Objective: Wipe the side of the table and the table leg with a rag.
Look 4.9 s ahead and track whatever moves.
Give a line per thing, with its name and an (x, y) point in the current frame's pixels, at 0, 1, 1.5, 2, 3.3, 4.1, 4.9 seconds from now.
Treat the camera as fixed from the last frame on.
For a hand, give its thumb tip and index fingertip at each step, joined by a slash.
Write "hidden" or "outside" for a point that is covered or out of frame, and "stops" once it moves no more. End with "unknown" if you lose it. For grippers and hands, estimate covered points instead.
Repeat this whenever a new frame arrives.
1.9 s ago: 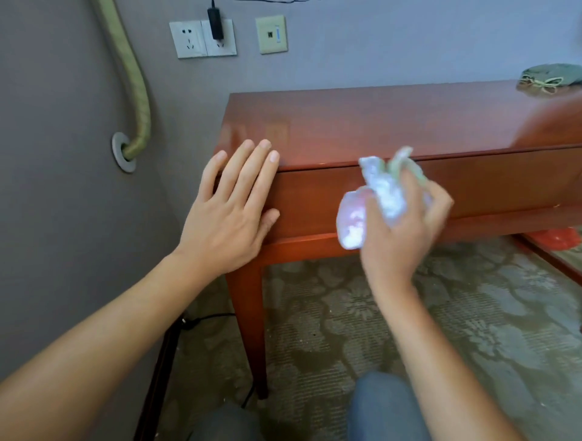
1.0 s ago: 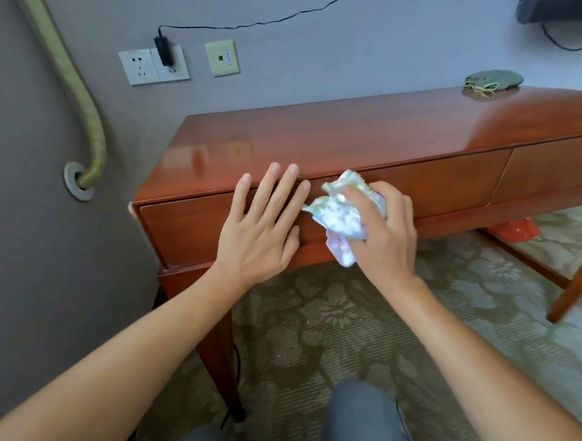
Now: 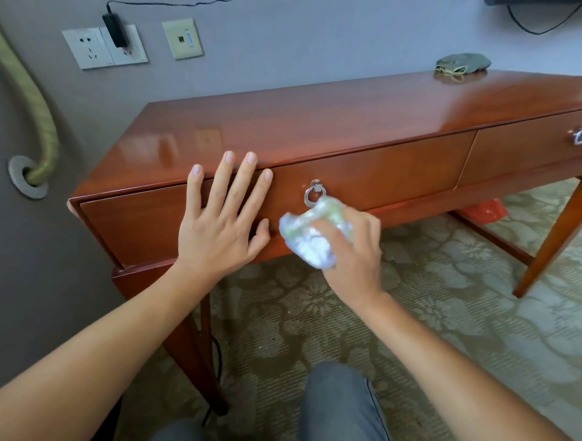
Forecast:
white pastel rag: (316, 232) (340, 231) (366, 195) (413, 167) (430, 161) (390, 203) (396, 215)
left hand: (259, 212)/(258, 166) (258, 215)/(258, 167) (342, 191)/(345, 147) (340, 188)/(349, 151) (336, 183)/(347, 148) (331, 200)/(345, 152) (326, 199)/(345, 150)
right hand: (324, 239)/(318, 220) (328, 230)/(342, 208) (368, 193)/(363, 169) (406, 167)/(414, 148) (422, 157)/(433, 135) (393, 195)/(397, 190) (398, 206)/(405, 192)

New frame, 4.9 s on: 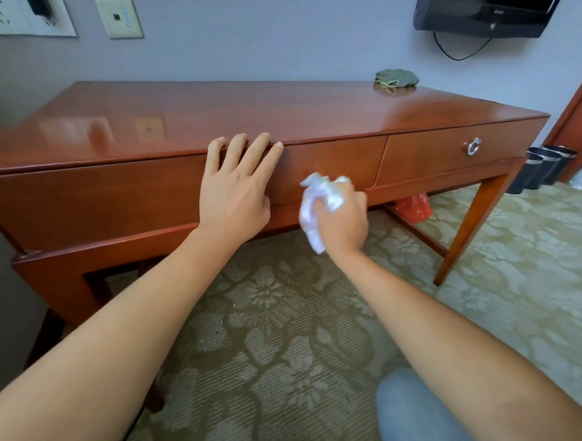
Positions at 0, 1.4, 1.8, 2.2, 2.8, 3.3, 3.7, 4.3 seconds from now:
white pastel rag: (320, 206) (394, 151) (419, 142) (407, 156) (407, 194) (432, 191) (419, 187) (442, 177)
left hand: (250, 188)/(268, 143) (315, 180)/(292, 132) (365, 172)/(368, 134) (361, 171)/(368, 135) stops
right hand: (321, 198)/(328, 187) (403, 157)/(397, 141) (421, 146)/(424, 129) (409, 162)/(410, 145) (405, 196)/(407, 181) (428, 189)/(434, 179) (418, 183)/(429, 173) (443, 171)/(445, 170)

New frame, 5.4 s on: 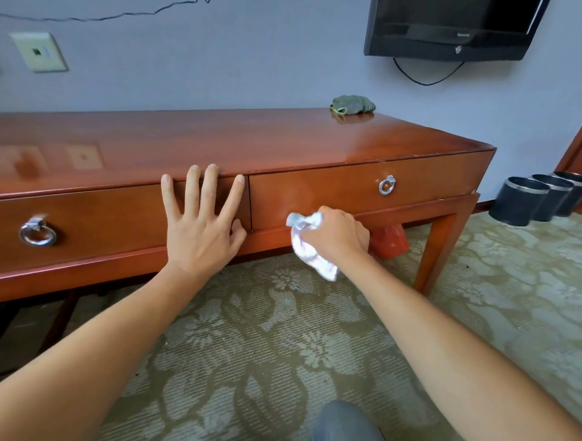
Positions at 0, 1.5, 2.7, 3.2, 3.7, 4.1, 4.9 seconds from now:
white pastel rag: (310, 242) (344, 199) (346, 218) (377, 218) (373, 183) (364, 197) (333, 181)
left hand: (230, 215)/(233, 174) (243, 225)/(246, 177) (307, 216)/(319, 179) (308, 216)/(319, 180) (308, 217)/(317, 181) (303, 215)/(311, 185) (295, 214)/(311, 194)
right hand: (304, 220)/(316, 222) (350, 203)/(360, 189) (353, 238)/(347, 213) (376, 205)/(384, 199) (378, 171)/(384, 173) (368, 189)/(373, 188) (336, 185)/(337, 166)

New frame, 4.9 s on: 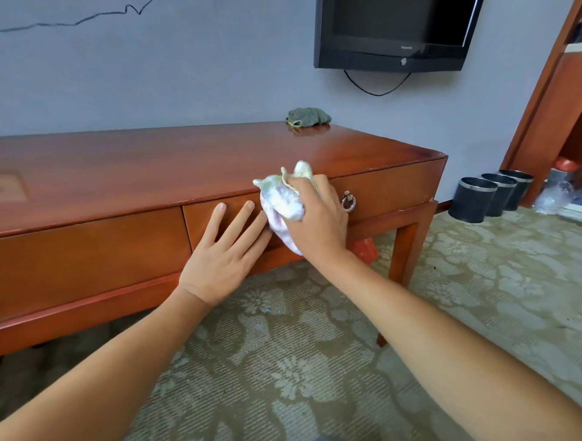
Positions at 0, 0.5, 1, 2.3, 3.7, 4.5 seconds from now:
white pastel rag: (285, 202) (311, 189) (360, 210) (386, 203) (415, 194) (440, 157)
left hand: (246, 242)/(261, 219) (244, 242)/(261, 219) (251, 243)/(261, 218) (323, 216)/(331, 180) (391, 208)/(403, 177) (389, 213)/(401, 182)
right hand: (288, 206)/(288, 185) (313, 178)/(320, 171) (356, 201)/(357, 204) (386, 210)/(389, 192) (415, 193)/(414, 189) (432, 143)/(431, 145)

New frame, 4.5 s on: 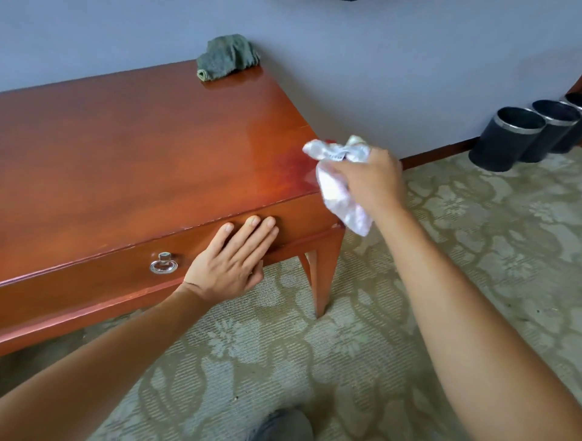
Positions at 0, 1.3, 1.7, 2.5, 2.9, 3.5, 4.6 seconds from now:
white pastel rag: (340, 179) (350, 205) (356, 211) (343, 192) (328, 177) (341, 183) (346, 240)
left hand: (258, 254)/(270, 219) (343, 193)/(327, 145) (338, 158)/(321, 133) (335, 161)/(324, 134) (337, 161)/(321, 133) (333, 162)/(322, 132) (348, 161)/(322, 135)
right hand: (325, 160)/(337, 154) (340, 189)/(339, 193) (348, 203)/(345, 207) (336, 174)/(332, 182) (323, 157)/(317, 166) (336, 176)/(329, 173) (338, 212)/(328, 229)

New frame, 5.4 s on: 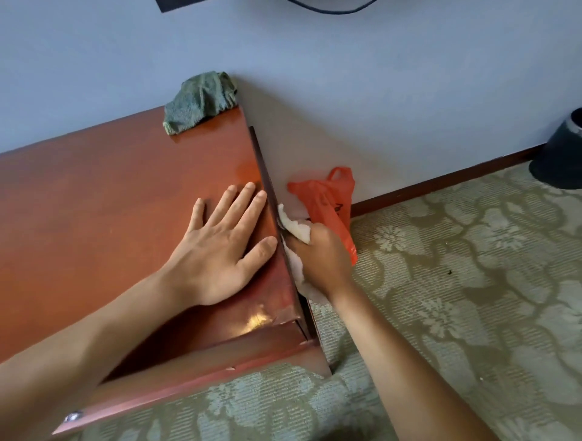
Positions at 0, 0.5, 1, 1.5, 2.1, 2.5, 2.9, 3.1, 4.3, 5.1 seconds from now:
white pastel rag: (296, 246) (290, 212) (278, 187) (279, 178) (265, 152) (268, 167) (306, 278) (288, 222) (304, 276) (279, 197)
left hand: (272, 237)/(264, 188) (268, 233)/(260, 184) (261, 172)/(252, 149) (255, 167)/(255, 146) (244, 153)/(243, 130) (245, 152)/(242, 130) (248, 152)/(241, 130) (247, 151)/(239, 129) (264, 161)/(243, 131) (263, 148)/(246, 119)
right hand: (285, 223)/(273, 213) (277, 201)/(269, 191) (270, 163)/(265, 172) (269, 165)/(266, 167) (259, 142)/(257, 143) (262, 158)/(262, 161) (277, 276)/(272, 257) (280, 211)/(278, 214) (300, 257)/(290, 269) (273, 176)/(266, 165)

